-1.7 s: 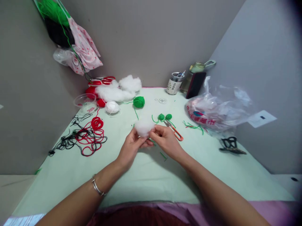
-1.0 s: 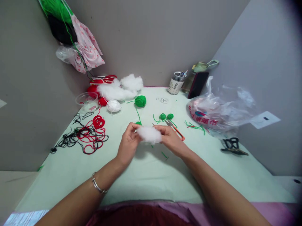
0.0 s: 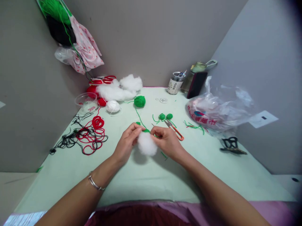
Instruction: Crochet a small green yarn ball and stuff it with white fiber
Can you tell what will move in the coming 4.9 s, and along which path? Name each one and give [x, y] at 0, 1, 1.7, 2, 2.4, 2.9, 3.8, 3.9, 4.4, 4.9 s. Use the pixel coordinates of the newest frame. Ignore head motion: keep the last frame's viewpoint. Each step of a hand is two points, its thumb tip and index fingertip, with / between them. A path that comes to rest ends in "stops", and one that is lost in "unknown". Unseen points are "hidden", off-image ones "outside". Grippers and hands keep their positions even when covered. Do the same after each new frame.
wad of white fiber stuffing: [147, 144] [150, 144] [147, 144] [145, 146] [142, 145] [143, 147] [143, 150] [143, 149] [148, 146] [145, 146]
right hand: [149, 136]/[154, 141] [152, 134]/[153, 139] [148, 136]/[151, 140] [149, 137]/[149, 141] [146, 137]/[148, 141] [147, 134]/[148, 138] [148, 140]/[150, 144] [147, 139]/[151, 143] [149, 133]/[152, 139] [148, 134]/[153, 140]

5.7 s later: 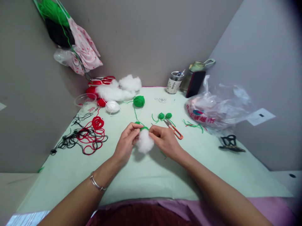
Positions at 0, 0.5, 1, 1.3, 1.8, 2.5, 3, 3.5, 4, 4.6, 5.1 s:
small green crocheted piece: [144, 128] [142, 129] [140, 129] [145, 128] [141, 132] [142, 132] [142, 131] [139, 131] [141, 131] [136, 125] [138, 127]
wad of white fiber stuffing: [145, 141] [139, 135] [141, 142] [145, 142] [140, 149] [146, 147] [144, 143] [140, 144] [142, 146] [142, 129] [141, 136]
left hand: [143, 129]/[142, 129] [144, 134]/[140, 132] [146, 138]/[137, 127] [143, 129]/[141, 128] [145, 132]/[139, 128] [146, 132]/[140, 130] [146, 132]/[141, 129] [144, 132]/[139, 130] [147, 132]/[144, 128] [140, 126]/[135, 125] [140, 128]/[138, 126]
right hand: [149, 134]/[152, 139] [147, 138]/[152, 142] [144, 131]/[150, 140] [147, 132]/[153, 138] [144, 138]/[149, 144] [145, 134]/[151, 140] [146, 133]/[151, 139] [145, 138]/[145, 142] [146, 136]/[148, 142] [149, 132]/[147, 133] [158, 128]/[155, 129]

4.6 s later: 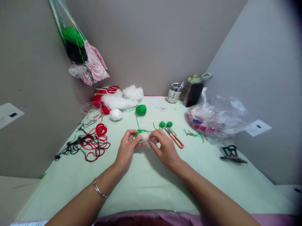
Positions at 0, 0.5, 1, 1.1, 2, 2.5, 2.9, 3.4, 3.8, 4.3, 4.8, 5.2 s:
small green crocheted piece: [139, 133] [141, 135] [141, 134] [143, 135] [140, 137] [139, 137] [141, 138] [140, 136] [136, 132] [139, 133] [139, 134] [144, 138]
wad of white fiber stuffing: [145, 137] [143, 144] [139, 144] [141, 147] [141, 146] [139, 147] [140, 148] [139, 146] [130, 138] [137, 147] [142, 148] [142, 148]
small tuft of white fiber: hidden hidden [184, 76] [162, 77] hidden hidden hidden hidden hidden hidden hidden hidden
yellow crochet hook: [160, 141] [160, 141] [160, 141] [160, 141] [159, 148] [157, 155] [157, 157] [158, 154] [153, 169] [161, 134] hidden hidden
left hand: [143, 134]/[138, 133] [143, 137]/[140, 134] [142, 135]/[140, 135] [143, 136]/[142, 136] [144, 138]/[141, 134] [143, 138]/[140, 134] [144, 139]/[143, 137] [141, 139]/[143, 134] [136, 135]/[135, 129] [140, 134]/[141, 131] [141, 135]/[140, 131] [146, 137]/[146, 137]
right hand: [151, 140]/[150, 141] [160, 136]/[157, 137] [189, 81]/[186, 76] [176, 83]/[170, 82] [154, 139]/[153, 145] [146, 145]/[142, 150] [146, 145]/[142, 149] [146, 145]/[141, 151] [144, 164]/[138, 172] [158, 136]/[155, 137] [145, 145]/[147, 151] [154, 136]/[158, 140]

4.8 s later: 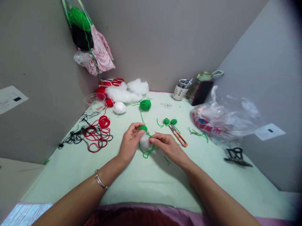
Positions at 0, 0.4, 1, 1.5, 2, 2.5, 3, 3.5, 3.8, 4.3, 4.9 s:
small green crocheted piece: [143, 129] [148, 133] [151, 134] [148, 137] [151, 135] [149, 137] [146, 136] [151, 134] [145, 136] [149, 135] [149, 135]
wad of white fiber stuffing: [145, 143] [146, 143] [150, 146] [148, 151] [154, 148] [151, 149] [151, 151] [157, 145] [149, 149] [154, 146] [149, 144]
left hand: [146, 130]/[144, 126] [151, 132]/[149, 132] [153, 134]/[153, 132] [152, 137]/[150, 137] [155, 138]/[152, 135] [151, 137]/[149, 137] [151, 139]/[147, 137] [154, 137]/[151, 134] [151, 137]/[147, 136] stops
right hand: [149, 140]/[150, 146] [160, 132]/[163, 136] [153, 138]/[156, 143] [151, 143]/[152, 147] [154, 137]/[159, 144] [152, 141]/[158, 145] [151, 141]/[153, 148] [154, 136]/[158, 143] [150, 140]/[153, 147] [152, 137]/[157, 143] [151, 139]/[156, 144]

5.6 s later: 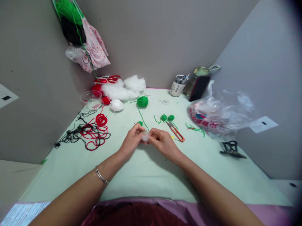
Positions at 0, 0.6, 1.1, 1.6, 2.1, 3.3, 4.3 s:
wad of white fiber stuffing: [145, 136] [145, 131] [148, 128] [145, 128] [151, 129] [144, 127] [151, 138]
right hand: [147, 138]/[150, 142] [146, 138]/[148, 144] [150, 130]/[153, 138] [146, 138]/[151, 141] [149, 132]/[153, 138] [145, 137]/[146, 143] [149, 132]/[155, 139]

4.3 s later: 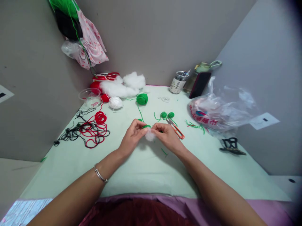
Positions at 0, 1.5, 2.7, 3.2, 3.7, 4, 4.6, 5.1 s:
wad of white fiber stuffing: [150, 135] [147, 134] [148, 135] [146, 133] [145, 133] [147, 130] [145, 131] [145, 135]
right hand: [148, 130]/[154, 136] [147, 131]/[153, 138] [149, 133]/[153, 139] [148, 131]/[155, 137] [145, 138]/[151, 141] [149, 130]/[155, 137] [145, 129]/[150, 138] [147, 133]/[153, 140]

